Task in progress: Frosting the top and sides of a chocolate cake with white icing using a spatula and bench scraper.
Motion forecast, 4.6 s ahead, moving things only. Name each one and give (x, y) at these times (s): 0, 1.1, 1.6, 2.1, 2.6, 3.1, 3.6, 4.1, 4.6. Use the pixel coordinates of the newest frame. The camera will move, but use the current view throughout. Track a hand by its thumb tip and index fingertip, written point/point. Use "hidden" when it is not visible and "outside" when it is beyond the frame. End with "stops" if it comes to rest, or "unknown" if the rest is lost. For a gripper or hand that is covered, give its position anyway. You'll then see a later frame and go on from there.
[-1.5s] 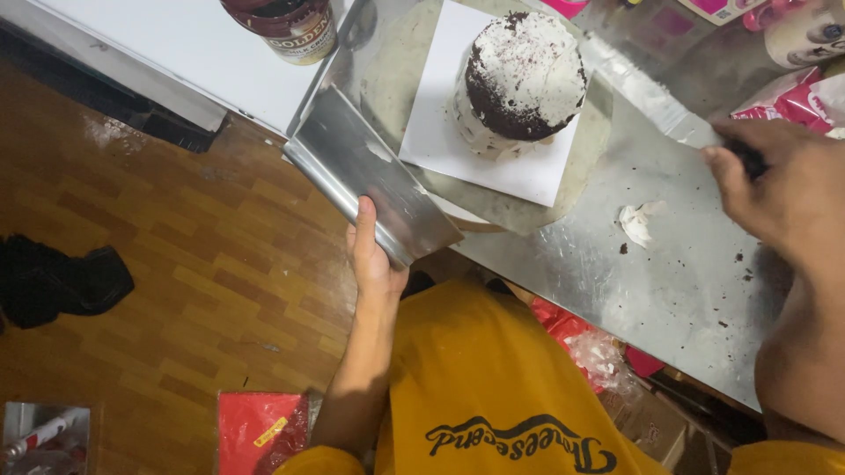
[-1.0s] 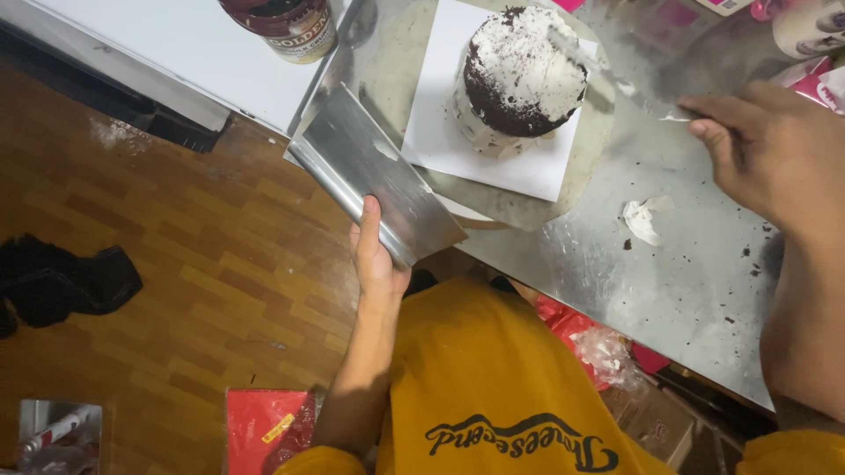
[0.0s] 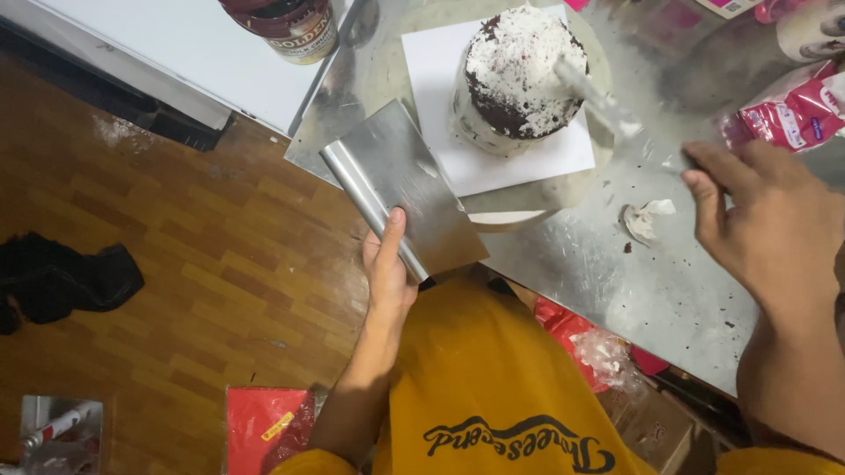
steel bench scraper: (403, 191) (518, 214) (594, 243) (500, 208) (470, 223) (404, 174) (408, 176) (410, 180) (403, 159)
black-handled offset spatula: (636, 132) (584, 227) (599, 243) (680, 247) (631, 212) (620, 171) (632, 168) (603, 170) (660, 119)
frosted chocolate cake on white board: (522, 79) (533, 61) (533, 61) (533, 61) (533, 61) (533, 61) (533, 61) (533, 61) (539, 86)
left hand: (397, 214)/(407, 207) (494, 238)/(501, 208) (568, 253)/(575, 221) (489, 248)/(475, 221) (462, 267)/(445, 243) (402, 206)/(387, 178) (405, 205)/(393, 180) (407, 208)/(392, 179) (403, 184)/(388, 158)
right hand: (699, 179)/(707, 163) (632, 240)/(626, 212) (651, 267)/(610, 267) (718, 264)/(713, 246) (652, 221)/(683, 213) (654, 207)/(668, 179) (666, 207)/(683, 179) (659, 202)/(668, 182) (709, 148)/(726, 129)

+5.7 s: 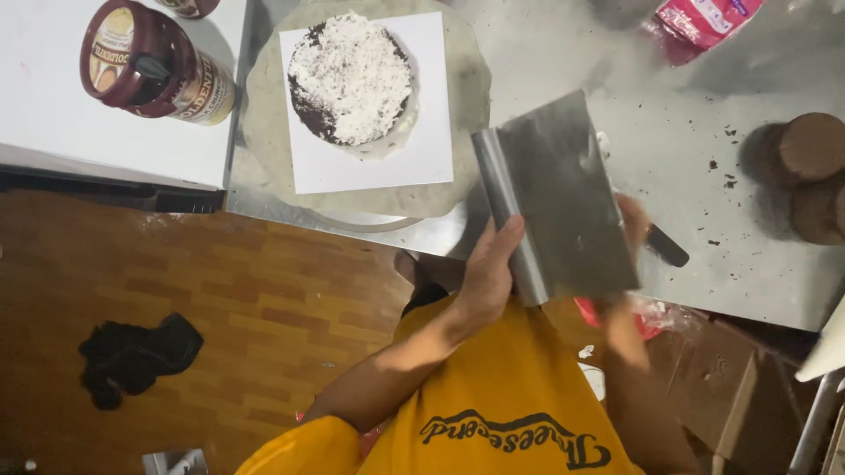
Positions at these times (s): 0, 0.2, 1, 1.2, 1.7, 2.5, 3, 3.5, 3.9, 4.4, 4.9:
steel bench scraper: (558, 198) (576, 185) (546, 271) (679, 236) (801, 311) outside outside (788, 329) (808, 315) (759, 296) (699, 303)
crumpled white tissue: hidden hidden hidden hidden hidden hidden outside (744, 311) (683, 304) (664, 330) (628, 209)
left hand: (513, 220)/(530, 209) (518, 212)/(540, 211) (474, 194)/(569, 155) (527, 175)/(559, 137) (599, 149)/(594, 148) (842, 107)/outside outside (736, 307)/(792, 310) (686, 292)/(711, 287) (671, 315)/(677, 313) (633, 207)/(648, 192)
right hand: (580, 221)/(609, 191) (545, 276)/(581, 231) (576, 280)/(591, 275) (729, 277)/(742, 254) (838, 345)/(813, 327) outside outside (829, 263)/(804, 229) (827, 228)/(789, 209) (773, 228)/(737, 212) (709, 239)/(664, 219)

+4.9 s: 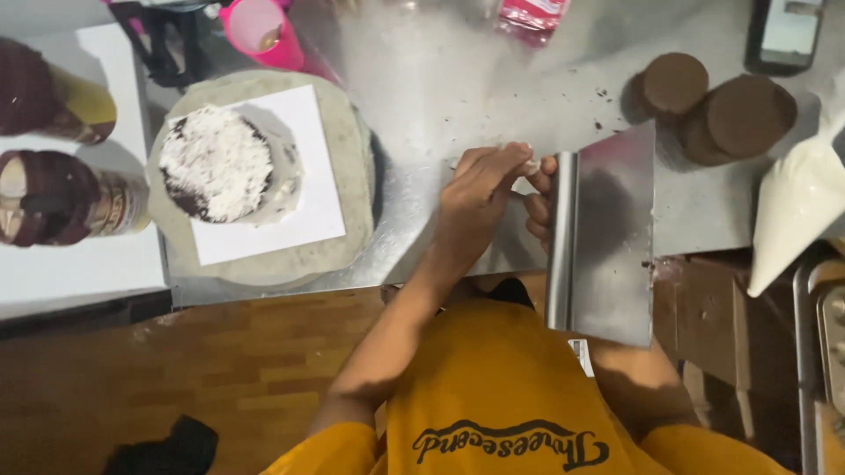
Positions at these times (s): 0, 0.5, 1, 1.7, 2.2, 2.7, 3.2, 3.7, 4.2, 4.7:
steel bench scraper: (605, 237) (527, 155) (399, 124) (365, 137) (355, 160) (354, 162) (348, 163) (349, 165) (353, 168) (355, 170)
frosted chocolate cake on white board: (224, 165) (224, 165) (224, 165) (227, 181) (230, 168) (231, 163) (234, 157) (230, 161) (241, 162) (258, 153)
round grey-green cake turntable: (261, 178) (261, 178) (261, 178) (259, 192) (262, 184) (267, 181) (272, 176) (269, 178) (275, 177) (289, 168)
crumpled white tissue: (528, 168) (432, 190) (432, 190) (432, 190) hidden hidden hidden hidden hidden hidden
left hand: (519, 169)/(523, 152) (436, 252)/(446, 223) (263, 296)/(280, 287) (251, 278)/(264, 283) (261, 280)/(281, 274) (286, 274)/(296, 266) (314, 272)/(328, 276) (305, 271)/(321, 279) (321, 270)/(329, 273) (315, 265)/(330, 275)
right hand: (594, 176)/(553, 170) (586, 126)/(553, 136) (440, 147)/(455, 121) (389, 185)/(391, 174) (378, 205)/(385, 196) (376, 216)/(383, 204) (369, 219)/(376, 205) (366, 219)/(375, 203) (373, 223)/(378, 204) (374, 227)/(378, 210)

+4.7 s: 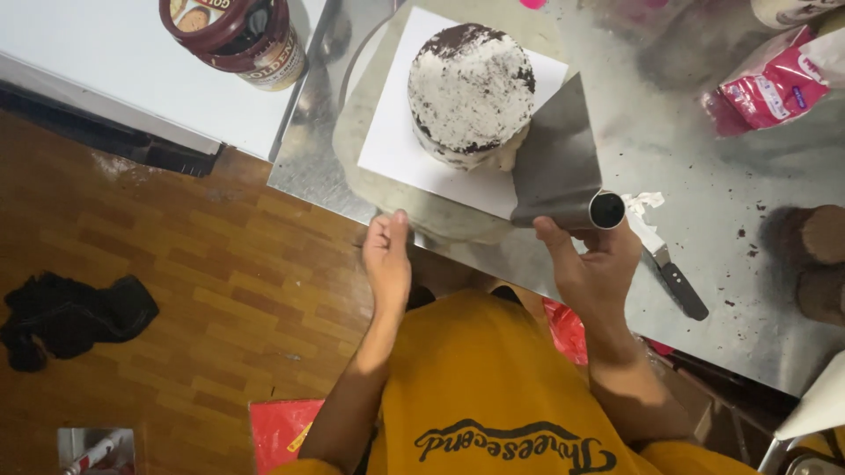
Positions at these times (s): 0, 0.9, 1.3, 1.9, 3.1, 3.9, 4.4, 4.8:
frosted chocolate cake on white board: (471, 94) (479, 89) (480, 87) (472, 89) (482, 88) (490, 94) (492, 87) (493, 85)
round grey-green cake turntable: (456, 121) (455, 116) (452, 116) (462, 124) (467, 119) (466, 124) (473, 120) (468, 115)
left hand: (403, 220)/(408, 236) (427, 229)/(434, 225) (420, 227)/(432, 222) (429, 236)/(436, 236) (414, 211)/(423, 220) (429, 231)/(439, 230) (414, 227)/(425, 223) (437, 231)/(448, 237)

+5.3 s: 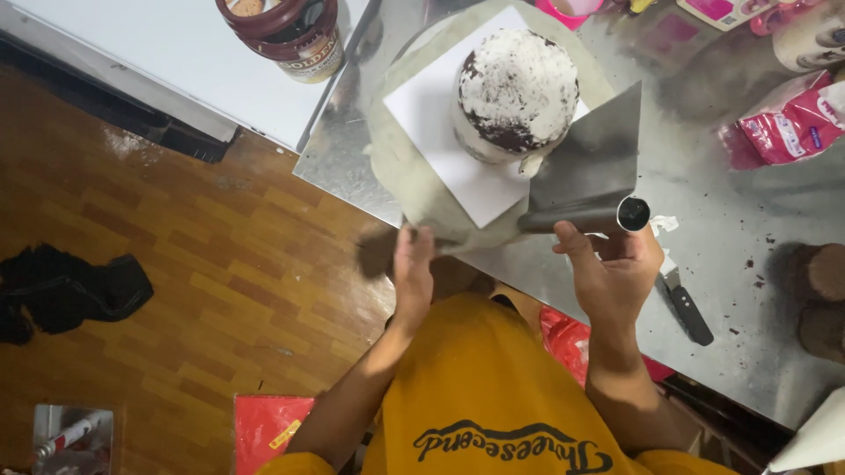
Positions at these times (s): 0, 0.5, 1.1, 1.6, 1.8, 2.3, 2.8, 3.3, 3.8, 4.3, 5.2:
steel bench scraper: (589, 169) (578, 169) (583, 169) (586, 171) (582, 187) (505, 290) (400, 237) (378, 221) (380, 225) (384, 226) (422, 221)
black-handled offset spatula: (669, 277) (669, 277) (669, 277) (669, 277) (669, 277) (669, 277) (644, 254) (676, 283) (652, 268) (671, 249) (677, 247)
frosted chocolate cake on white board: (516, 95) (510, 93) (516, 92) (527, 91) (525, 92) (496, 92) (448, 86) (450, 89) (459, 91) (459, 91) (506, 93)
round grey-green cake turntable: (491, 125) (492, 126) (499, 118) (497, 122) (493, 123) (489, 116) (454, 116) (456, 121) (466, 122) (466, 122) (491, 124)
left hand: (439, 229)/(452, 225) (461, 235)/(472, 238) (440, 217)/(457, 224) (479, 235)/(489, 242) (476, 234)/(484, 243) (441, 321)/(446, 298) (346, 219)/(367, 197) (317, 200)/(332, 166) (322, 202)/(340, 170) (332, 205)/(350, 171) (390, 221)/(388, 193)
right hand: (563, 223)/(585, 206) (555, 221)/(578, 203) (560, 222)/(582, 206) (561, 225)/(584, 209) (564, 238)/(589, 217) (500, 352)/(503, 324) (648, 281)/(669, 260) (672, 287)/(670, 289) (635, 264)/(664, 286) (626, 262)/(685, 277) (673, 269)/(694, 251)

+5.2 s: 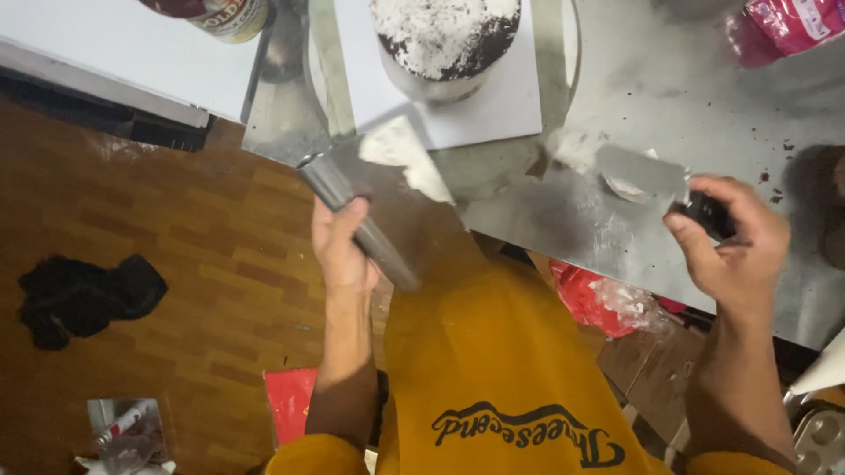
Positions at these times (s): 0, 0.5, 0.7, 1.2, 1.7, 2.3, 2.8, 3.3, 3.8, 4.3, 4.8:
steel bench scraper: (389, 198) (431, 235) (433, 225) (415, 209) (416, 215) (430, 217) (435, 221) (453, 228) (465, 233) (437, 229) (441, 231)
black-handled offset spatula: (676, 187) (570, 198) (577, 175) (576, 117) (595, 79) (562, 140) (555, 145) (551, 124) (585, 101) (562, 176) (565, 142)
frosted chocolate cake on white board: (445, 37) (436, 36) (436, 36) (436, 36) (436, 36) (436, 36) (436, 36) (466, 34) (472, 33) stops
left hand: (353, 205)/(348, 173) (416, 225)/(399, 195) (413, 215)/(399, 183) (380, 190)/(380, 165) (389, 202)/(385, 170) (410, 199)/(398, 166) (421, 201)/(405, 166) (440, 214)/(432, 171) (454, 222)/(451, 181) (423, 213)/(410, 171) (426, 217)/(417, 175)
right hand: (674, 211)/(697, 188) (618, 214)/(621, 180) (616, 200)/(618, 173) (608, 150)/(614, 128) (626, 124)/(625, 105) (605, 167)/(606, 145) (595, 170)/(598, 149) (592, 159)/(596, 141) (618, 148)/(619, 129) (605, 192)/(601, 170) (610, 171)/(607, 152)

